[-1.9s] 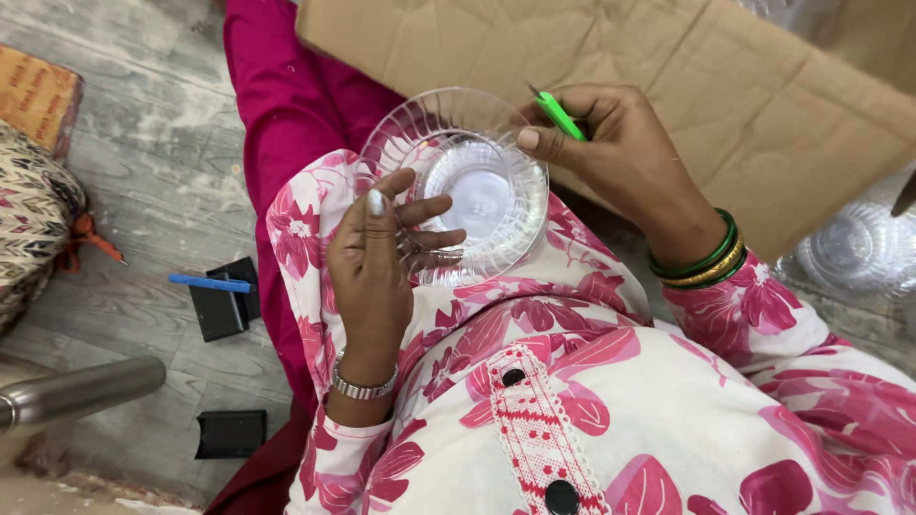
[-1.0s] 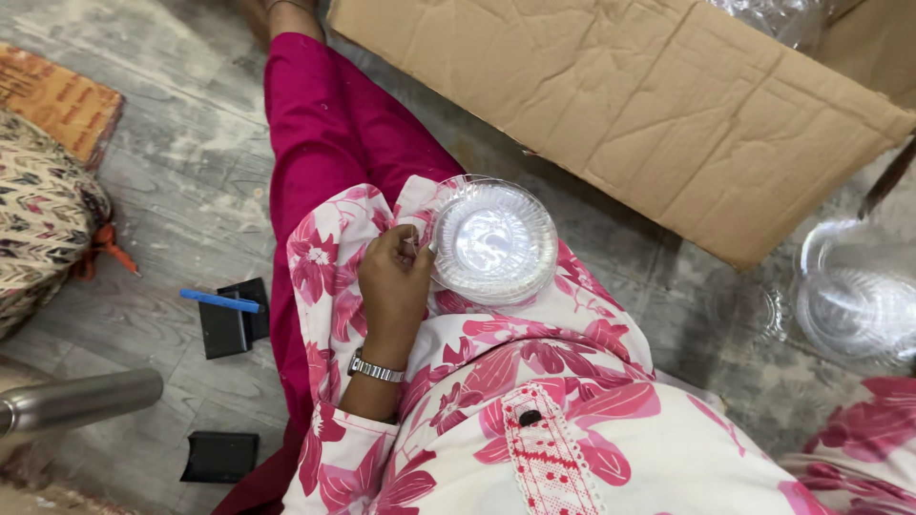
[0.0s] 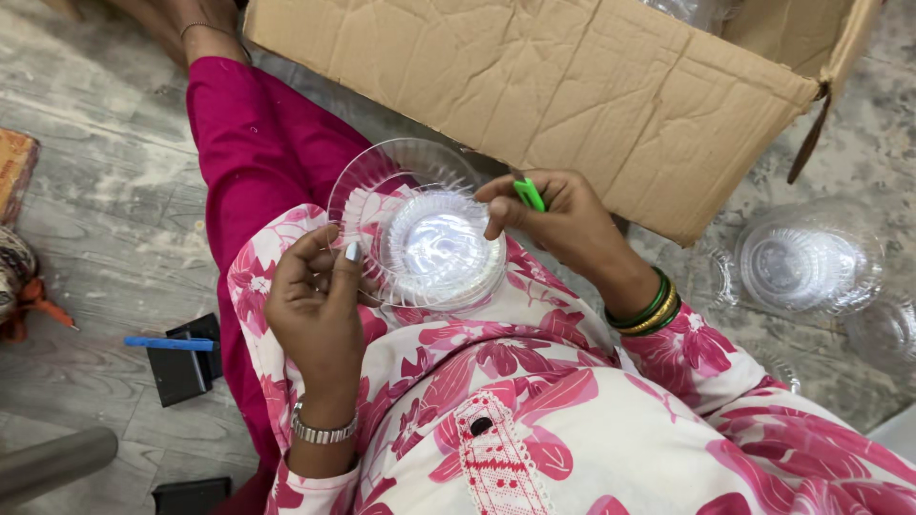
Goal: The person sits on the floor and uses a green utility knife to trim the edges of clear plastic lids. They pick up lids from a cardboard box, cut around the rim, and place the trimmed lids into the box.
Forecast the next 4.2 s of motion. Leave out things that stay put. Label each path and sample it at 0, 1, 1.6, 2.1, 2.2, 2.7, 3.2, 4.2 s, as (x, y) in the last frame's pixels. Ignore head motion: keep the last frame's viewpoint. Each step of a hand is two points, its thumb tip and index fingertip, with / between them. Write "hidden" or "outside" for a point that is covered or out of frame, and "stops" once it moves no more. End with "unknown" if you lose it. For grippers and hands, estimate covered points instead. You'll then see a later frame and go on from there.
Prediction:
green utility knife: (530, 195) (720, 219) (546, 192) (515, 217) (502, 213) (450, 233) (459, 242) (478, 260)
clear fluted plastic lid: (411, 223) hidden (798, 255) stops
clear fluted plastic lid: hidden (430, 237) (443, 240) (428, 276) (430, 313) (449, 341) (457, 341) (475, 367)
left hand: (349, 251)/(336, 227) (373, 251)/(364, 238) (380, 244)/(378, 227) (340, 244)/(367, 234) (354, 254)/(390, 248) (406, 266)/(432, 286) (418, 267)/(441, 289) (427, 289)/(448, 305)
right hand: (497, 205)/(486, 203) (680, 231)/(681, 225) (515, 202)/(504, 187) (499, 192)/(483, 193) (487, 191)/(471, 200) (468, 243)/(460, 253) (520, 275)/(476, 271) (518, 322)/(510, 257)

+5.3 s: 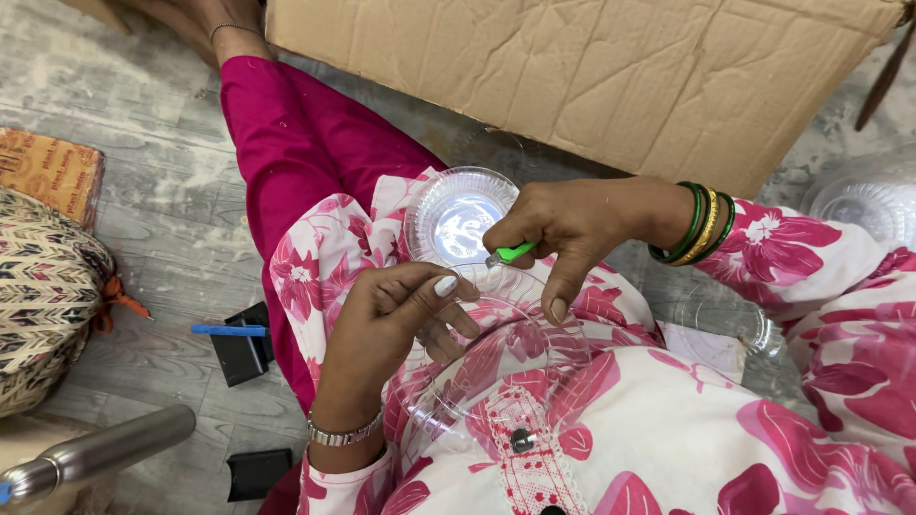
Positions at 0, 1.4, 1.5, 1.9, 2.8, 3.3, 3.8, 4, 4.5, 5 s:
green utility knife: (512, 253) (683, 204) (756, 203) (653, 244) (719, 245) (753, 245) (768, 272) (718, 268) (570, 150) (547, 163)
clear fluted plastic lid: (497, 358) (570, 214) (637, 207) (584, 205) (665, 218) (707, 224) (766, 231) stops
clear fluted plastic lid: hidden hidden hidden (466, 228) (466, 228) (466, 228) (458, 230) (447, 224) (409, 178) (413, 174)
left hand: (448, 281)/(469, 292) (414, 248)/(404, 200) (393, 245)/(378, 214) (388, 266)/(377, 245) (384, 278)/(365, 256) (401, 268)/(385, 243) (395, 255)/(391, 242) (383, 251)/(380, 240) (346, 213)/(346, 207) (335, 210)/(338, 223)
right hand: (560, 324)/(547, 250) (645, 211)/(633, 198) (706, 201)/(698, 203) (633, 210)/(625, 215) (530, 120)/(539, 107) (728, 221)/(750, 212) (751, 287)/(767, 296) (710, 293)/(730, 295) (531, 158)/(520, 147) (503, 165)/(492, 159)

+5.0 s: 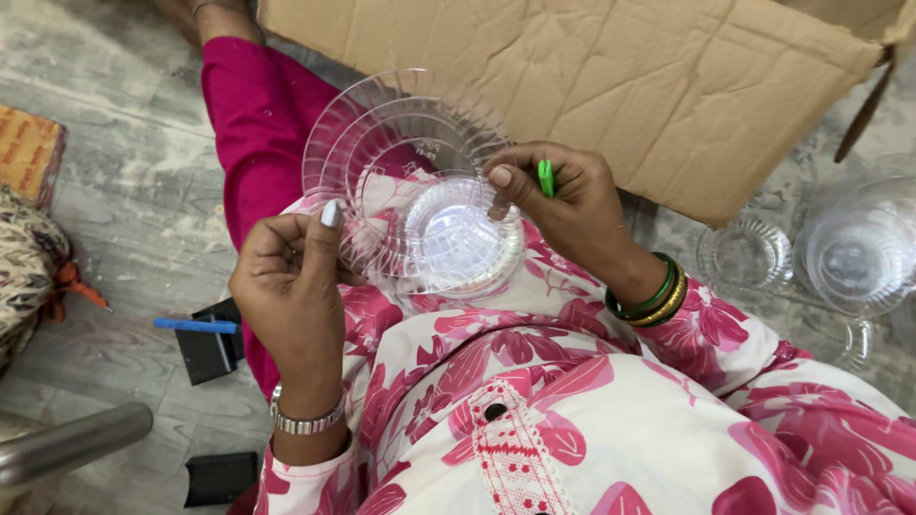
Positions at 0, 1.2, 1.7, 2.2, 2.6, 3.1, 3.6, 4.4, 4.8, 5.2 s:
green utility knife: (547, 177) (515, 211) (504, 218) (516, 205) (497, 230) (502, 215) (565, 179) (796, 233) (708, 189) (594, 162)
clear fluted plastic lid: (411, 182) (401, 207) (402, 211) (411, 206) (404, 205) (405, 208) (433, 203) (866, 257) stops
clear fluted plastic lid: hidden hidden hidden hidden hidden hidden hidden (464, 230) (440, 215) (446, 203)
left hand: (322, 213)/(324, 226) (338, 245)/(354, 251) (370, 269)/(366, 229) (347, 253)/(352, 214) (352, 250)/(354, 215) (355, 251)/(354, 213) (400, 233)/(391, 199) (417, 248)/(395, 249) (376, 230)/(372, 218) (371, 224)/(367, 209)
right hand: (502, 177)/(490, 169) (488, 299)/(495, 213) (481, 284)/(495, 226) (493, 281)/(501, 211) (480, 262)/(486, 234) (486, 252)/(494, 224) (535, 176)/(533, 139) (754, 243)/(735, 235) (690, 204)/(694, 199) (558, 162)/(546, 168)

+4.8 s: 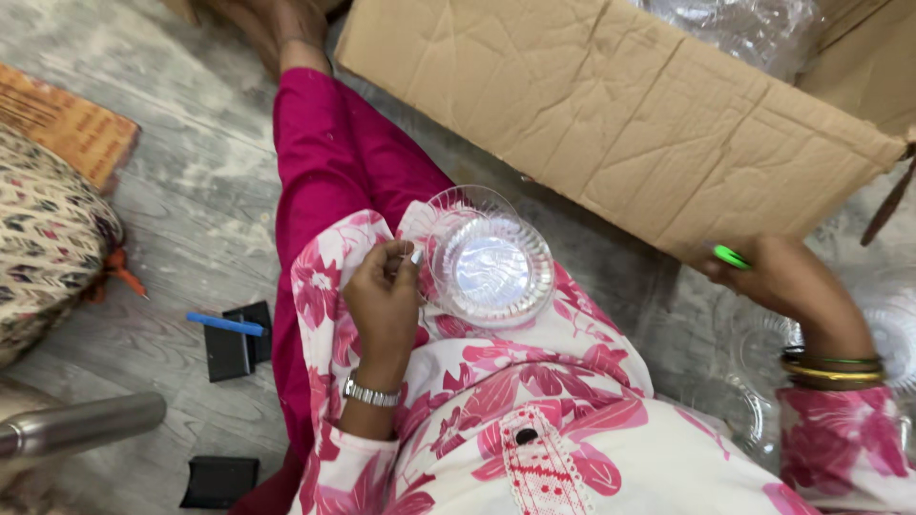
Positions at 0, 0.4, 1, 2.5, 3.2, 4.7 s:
green utility knife: (733, 257) (628, 219) (662, 220) (617, 234) (610, 254) (623, 233)
clear fluted plastic lid: (475, 250) (486, 240) (531, 216) (781, 337) (781, 337) hidden
clear fluted plastic lid: hidden hidden (492, 271) (504, 241) (491, 220) (770, 339)
right hand: (713, 270)/(718, 265) (595, 215)/(581, 219) (621, 217)/(614, 199) (571, 228)/(561, 216) (573, 240)/(550, 217) (580, 243)/(570, 221)

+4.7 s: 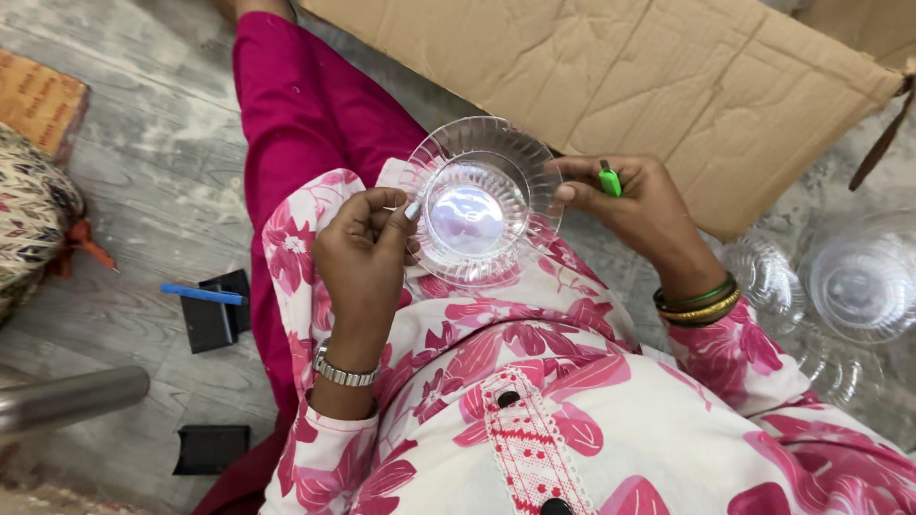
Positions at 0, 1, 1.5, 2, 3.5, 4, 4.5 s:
green utility knife: (610, 182) (726, 198) (617, 168) (603, 189) (682, 182) (612, 177) (776, 174)
clear fluted plastic lid: (484, 196) (747, 285) (747, 285) (747, 285) hidden hidden hidden
clear fluted plastic lid: hidden (464, 198) (485, 196) (486, 188) (749, 279) (749, 279) hidden
clear fluted plastic lid: hidden hidden hidden hidden (467, 195) (489, 187) (750, 279)
left hand: (404, 208)/(404, 198) (400, 203)/(398, 201) (412, 197)/(406, 185) (407, 195)/(389, 163) (404, 214)/(397, 201) (412, 208)/(409, 188) (412, 234)/(391, 233)
right hand: (565, 194)/(554, 172) (705, 211)/(703, 199) (580, 166)/(564, 160) (555, 181)/(545, 171) (649, 196)/(649, 189) (567, 188)/(556, 176) (741, 181)/(740, 167)

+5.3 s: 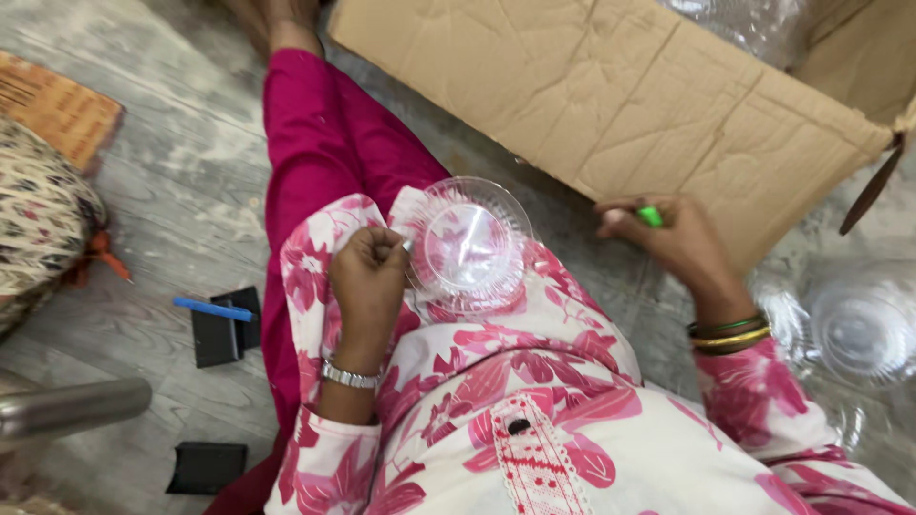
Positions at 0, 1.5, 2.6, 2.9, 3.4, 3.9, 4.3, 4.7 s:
green utility knife: (650, 216) (539, 227) (539, 253) (529, 247) (528, 246) (538, 267) (539, 271) (546, 274)
clear fluted plastic lid: (467, 240) (476, 323) (474, 333) (478, 332) (473, 336) stops
left hand: (404, 245)/(401, 242) (434, 240)/(441, 233) (432, 255)/(439, 251) (437, 255)/(443, 251) (436, 258)/(441, 254) (428, 260)/(434, 256) (422, 263)/(427, 262) (416, 265)/(421, 263)
right hand: (615, 220)/(607, 211) (565, 278)/(514, 239) (549, 323)/(542, 264) (554, 338)/(539, 262) (547, 322)/(539, 262) (552, 348)/(550, 278) (559, 360)/(557, 283) (563, 361)/(551, 289)

